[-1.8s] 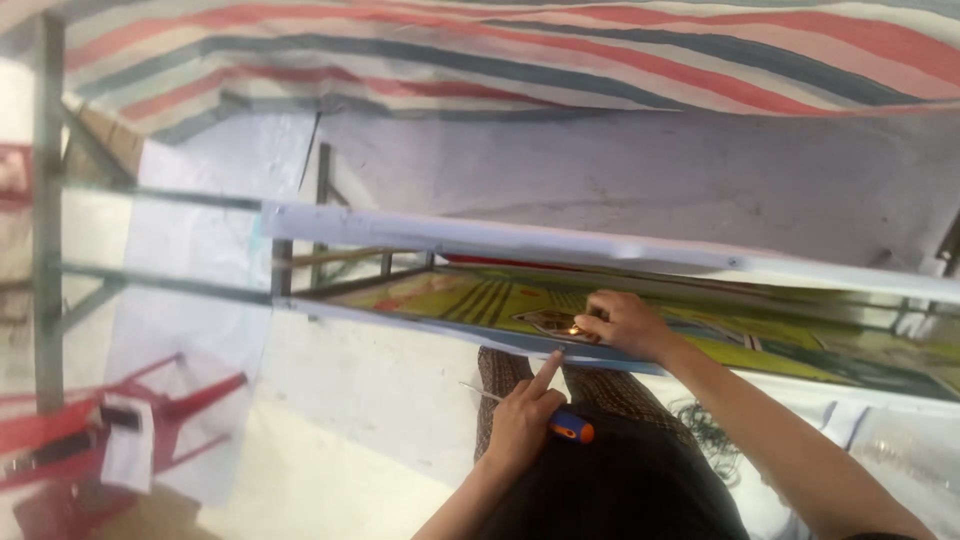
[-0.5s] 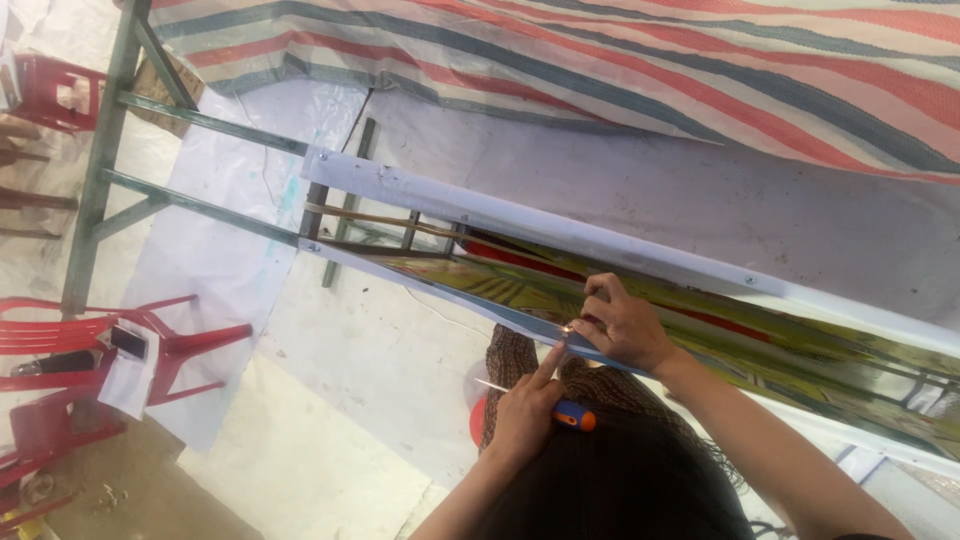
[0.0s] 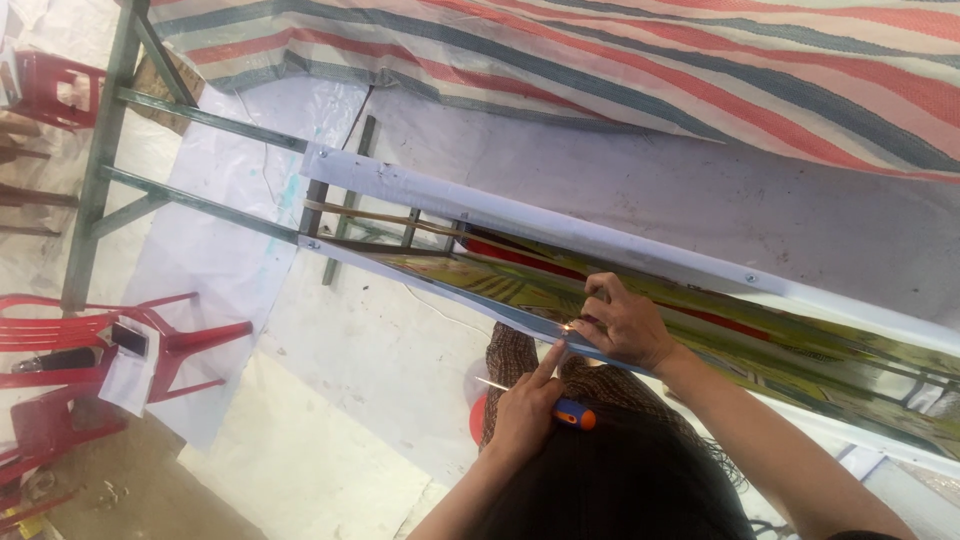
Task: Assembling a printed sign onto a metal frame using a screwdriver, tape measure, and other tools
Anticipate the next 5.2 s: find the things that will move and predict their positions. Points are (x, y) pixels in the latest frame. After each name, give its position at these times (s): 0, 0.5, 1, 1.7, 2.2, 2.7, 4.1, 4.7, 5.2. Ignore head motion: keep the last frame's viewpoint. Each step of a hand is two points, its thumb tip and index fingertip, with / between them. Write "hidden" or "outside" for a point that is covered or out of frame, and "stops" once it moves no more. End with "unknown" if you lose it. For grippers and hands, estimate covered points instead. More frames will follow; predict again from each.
blue and orange screwdriver: (550, 407) (551, 406) (550, 407) (523, 353) (521, 334) (520, 326) (515, 335) (525, 327) (522, 321)
small purple lighter: (579, 328) (579, 330) (582, 329) (591, 361) (582, 353) (602, 334) (634, 410) (572, 400) (559, 387)
left hand: (556, 394)/(553, 400) (559, 396)/(554, 404) (558, 396)/(555, 400) (537, 353)/(537, 340) (519, 336)/(531, 327) (522, 337)/(524, 330) (527, 340)/(521, 334) (543, 346)/(521, 338) (537, 343)/(520, 331)
right hand: (580, 322)/(594, 322) (579, 324)/(594, 323) (579, 324)/(595, 324) (584, 356)/(586, 344) (586, 356)/(583, 343) (599, 333)/(592, 319) (620, 390)/(612, 395) (557, 387)/(558, 381) (539, 368)/(533, 394)

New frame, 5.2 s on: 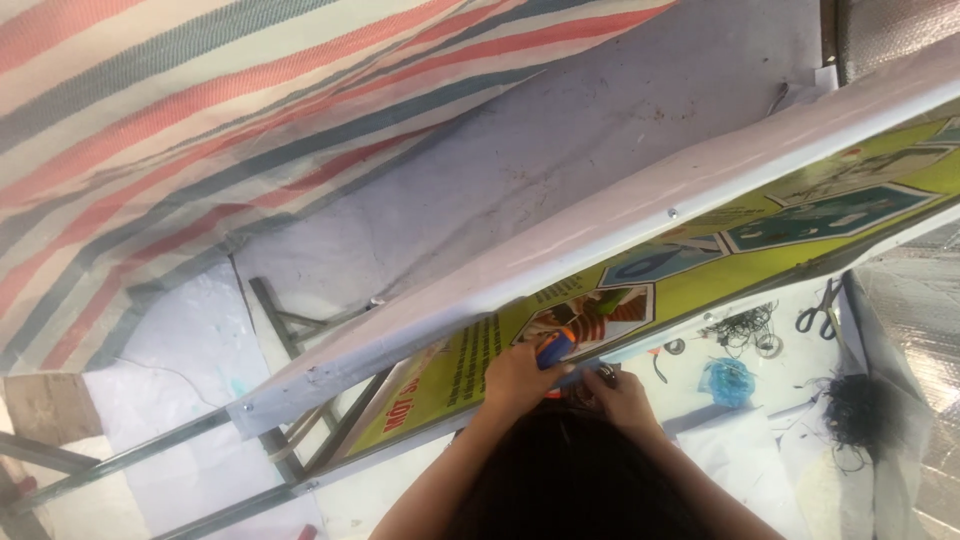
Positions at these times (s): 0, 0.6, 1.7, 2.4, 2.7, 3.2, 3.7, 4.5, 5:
blue and orange screwdriver: (538, 357) (547, 406) (530, 436) (524, 438) stops
small purple lighter: (607, 378) (634, 401) (599, 405) (577, 407) (577, 404) (578, 406) (578, 405) (603, 389) (604, 391)
left hand: (567, 370)/(542, 363) (550, 398)/(559, 394) (537, 437)/(544, 430) (532, 441)/(538, 429) (528, 443)/(545, 428) (525, 445)/(546, 428) (523, 444)/(540, 433) (520, 448)/(528, 440) (525, 444)/(531, 435)
right hand: (580, 377)/(591, 398) (613, 404)/(611, 392) (595, 371)/(583, 395) (577, 373)/(558, 396) (583, 373)/(561, 394) (584, 373)/(562, 391) (584, 375)/(561, 392) (601, 381)/(593, 389) (592, 376)/(606, 385)

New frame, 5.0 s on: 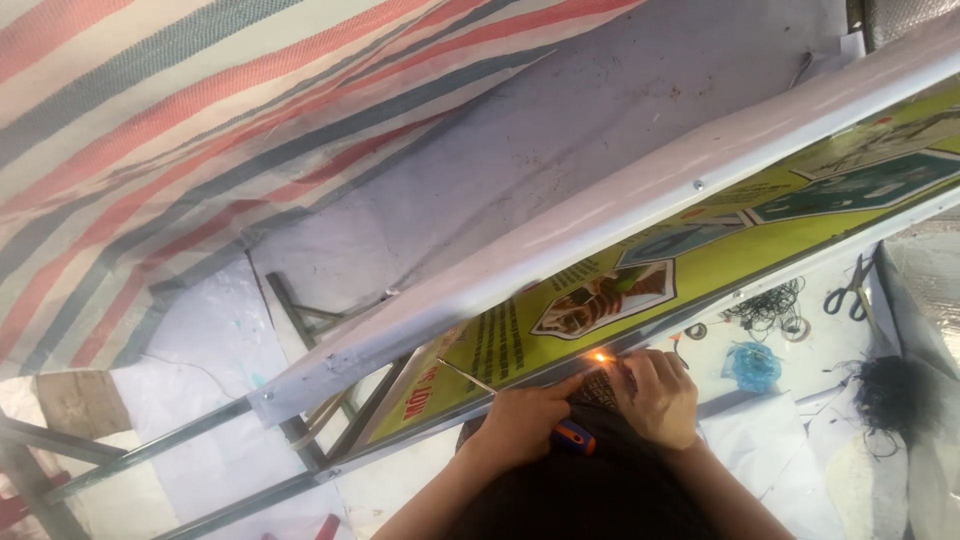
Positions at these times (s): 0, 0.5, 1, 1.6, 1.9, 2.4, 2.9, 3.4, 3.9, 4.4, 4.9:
blue and orange screwdriver: (542, 424) (542, 422) (534, 399) (540, 383) (548, 392) (534, 371) (551, 349) (555, 342) (567, 344) (605, 325) (649, 305)
small purple lighter: (626, 374) (641, 387) (643, 352) (624, 355) (622, 365) (621, 352) (623, 341) (627, 343) (594, 317) (665, 310) hidden
left hand: (546, 428)/(551, 420) (544, 428)/(551, 423) (553, 401)/(554, 394) (549, 380)/(552, 383) (564, 385)/(561, 389) (560, 377)/(558, 362) (583, 364)/(569, 346) (594, 364)/(578, 352) (594, 359)/(577, 331) (583, 347)/(506, 294) (578, 335)/(554, 336)
right hand: (613, 359)/(628, 368) (625, 388)/(630, 376) (625, 348)/(619, 351) (636, 345)/(619, 341) (623, 351)/(612, 349) (619, 337)/(622, 344) (623, 334)/(624, 343) (604, 355)/(613, 358) (584, 323)/(596, 323) (652, 336)/(669, 340) (647, 377)/(622, 332)

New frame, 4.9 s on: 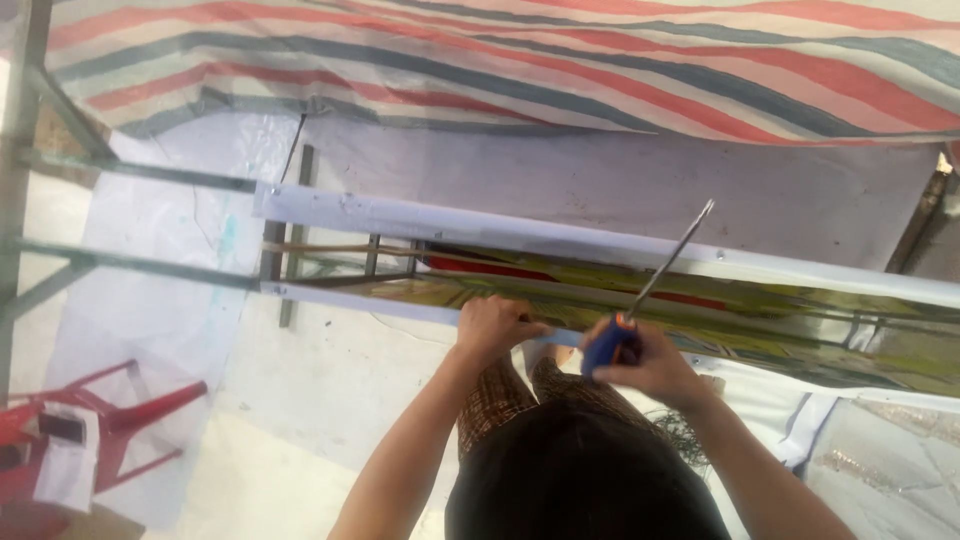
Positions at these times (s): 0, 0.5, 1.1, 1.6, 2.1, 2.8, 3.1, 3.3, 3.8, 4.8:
blue and orange screwdriver: (626, 322) (593, 320) (583, 335) (589, 332) (636, 339) (630, 337) (632, 341) (603, 343) (595, 345) (621, 343)
small purple lighter: hidden hidden (593, 328) (599, 328) (622, 310) (615, 314) (594, 311) (569, 318) (558, 312) (590, 308)
right hand: (592, 380)/(592, 335) (554, 349)/(559, 316) (557, 353)/(557, 320) (566, 359)/(566, 322) (588, 342)/(622, 278) (590, 337)/(596, 292) (584, 335)/(592, 306) (567, 344)/(576, 316) (552, 345)/(563, 308) (574, 345)/(586, 309)

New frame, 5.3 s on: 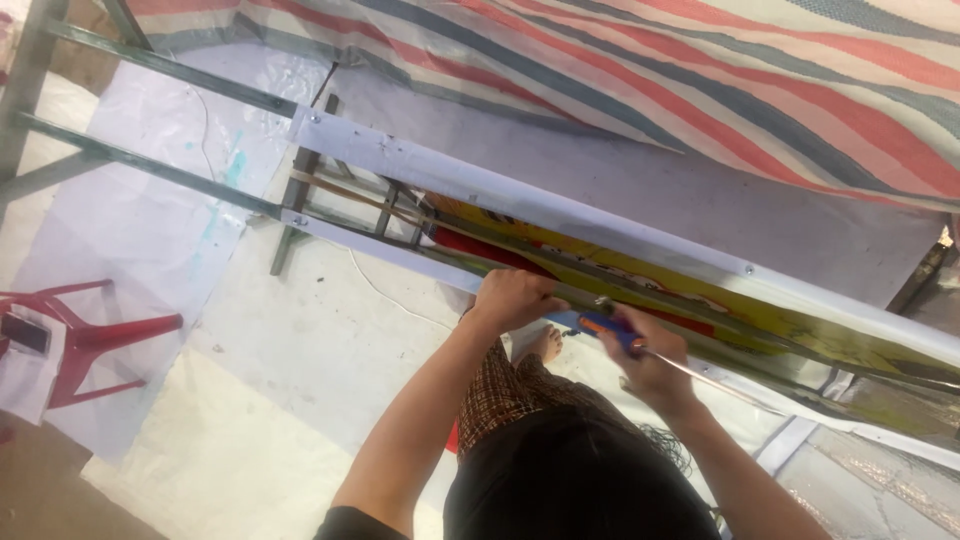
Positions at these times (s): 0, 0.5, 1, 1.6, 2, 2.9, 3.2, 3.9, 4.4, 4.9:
blue and orange screwdriver: (639, 347) (722, 375) (741, 403) (742, 425) (735, 431) (765, 459) (743, 461) (721, 455) (711, 453) (701, 458)
small purple lighter: (610, 309) (696, 327) (716, 350) (722, 374) (712, 380) (761, 402) (738, 410) (720, 404) (712, 403) (703, 404)
left hand: (565, 306)/(537, 305) (574, 327)/(562, 314) (562, 300)/(556, 289) (546, 318)/(547, 317) (552, 313)/(551, 320) (548, 324)/(565, 315) (549, 312)/(555, 311) (544, 310)/(552, 320) (554, 311)/(559, 317) (547, 310)/(552, 313)
right hand: (599, 339)/(616, 312) (678, 347)/(687, 332) (697, 376)/(706, 356) (702, 398)/(709, 374) (693, 405)/(704, 376) (732, 420)/(747, 400) (714, 422)/(723, 412) (695, 415)/(710, 406) (687, 414)/(707, 408) (679, 417)/(700, 411)

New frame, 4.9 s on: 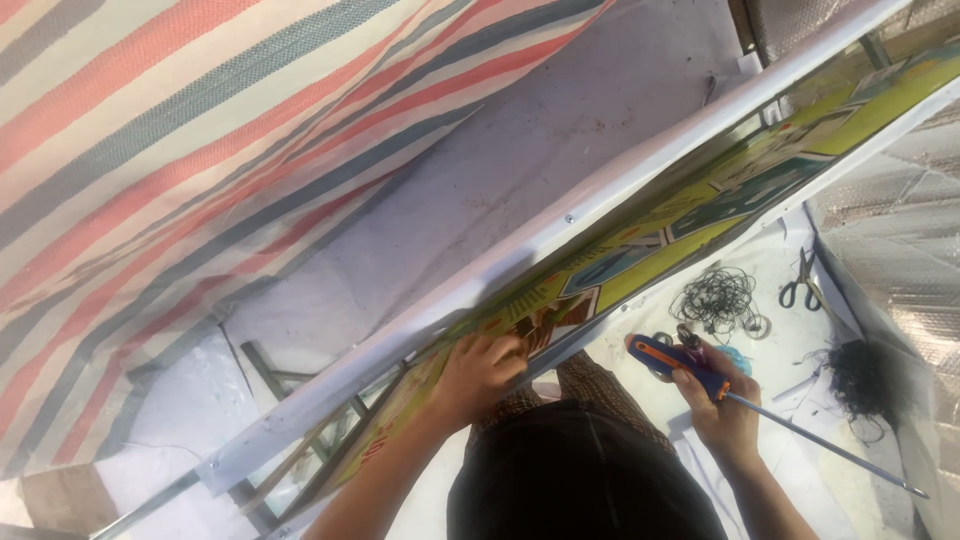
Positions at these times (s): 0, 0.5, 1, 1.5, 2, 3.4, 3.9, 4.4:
small purple lighter: (689, 339) (689, 340) (685, 344) (704, 347) (705, 349) (693, 345) (686, 341) (683, 340)
left hand: (512, 369)/(517, 369) (520, 372)/(516, 378) (514, 366)/(522, 374) (522, 371)/(522, 368) (512, 373)/(525, 376) (510, 386)/(514, 386) (515, 394)/(514, 391) (526, 394)/(526, 393)

